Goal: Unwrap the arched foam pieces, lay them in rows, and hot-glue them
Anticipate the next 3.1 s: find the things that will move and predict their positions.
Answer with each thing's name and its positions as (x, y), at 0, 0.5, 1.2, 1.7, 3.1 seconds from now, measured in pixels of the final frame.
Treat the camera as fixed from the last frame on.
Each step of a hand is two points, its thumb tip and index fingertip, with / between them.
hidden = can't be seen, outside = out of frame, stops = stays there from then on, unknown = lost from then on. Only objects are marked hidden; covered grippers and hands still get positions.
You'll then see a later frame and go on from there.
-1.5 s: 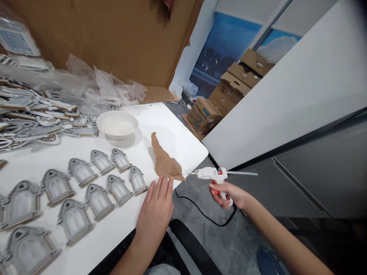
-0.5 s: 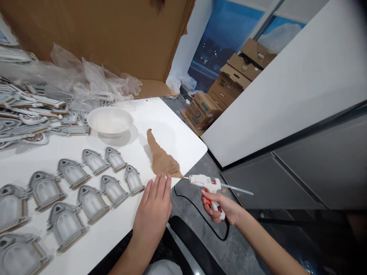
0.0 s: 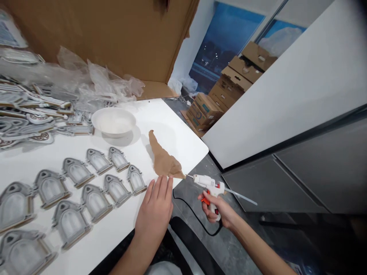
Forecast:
white hot glue gun with red trigger: (210, 186) (210, 187) (204, 204) (213, 187) (224, 181)
right hand: (203, 191)/(197, 199) (202, 192)/(196, 199) (197, 201)/(202, 207) (205, 192)/(197, 198) (212, 188)/(206, 196)

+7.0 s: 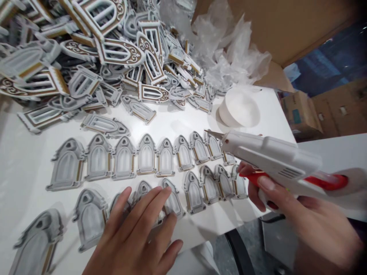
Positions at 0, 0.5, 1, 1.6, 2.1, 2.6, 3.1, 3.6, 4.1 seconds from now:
white hot glue gun with red trigger: (281, 163) (270, 166) (259, 168) (257, 169) (248, 170) (214, 181) (212, 182) stops
left hand: (175, 235)/(174, 218) (178, 238)/(177, 217) (178, 221)/(177, 193) (178, 224)/(181, 206) (183, 234)/(182, 210) (178, 214)/(169, 181) (180, 210)/(168, 179) stops

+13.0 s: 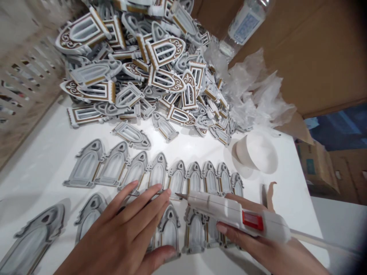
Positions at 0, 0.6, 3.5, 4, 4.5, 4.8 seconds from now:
white hot glue gun with red trigger: (235, 215) (235, 215) hidden outside outside outside
left hand: (172, 241)/(174, 205) (173, 242)/(175, 205) (157, 259)/(160, 212) (153, 260)/(158, 214) outside/(176, 238) outside/(193, 253)

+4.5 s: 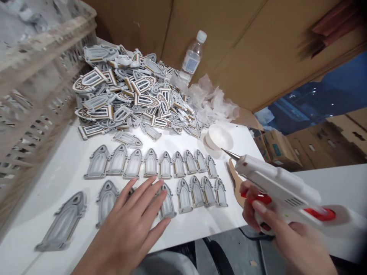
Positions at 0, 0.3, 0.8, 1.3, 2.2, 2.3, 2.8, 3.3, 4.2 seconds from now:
white hot glue gun with red trigger: (257, 196) (253, 205) (243, 213) (239, 214) (242, 214) (247, 215) (272, 219) (272, 216) (274, 207)
left hand: (169, 216)/(169, 194) (184, 217)/(182, 202) (185, 225)/(184, 222) (187, 227)/(183, 222) (171, 228)/(178, 220) (154, 231)/(162, 218) (190, 203)/(193, 182) (182, 189)/(182, 199) (208, 182)/(198, 190)

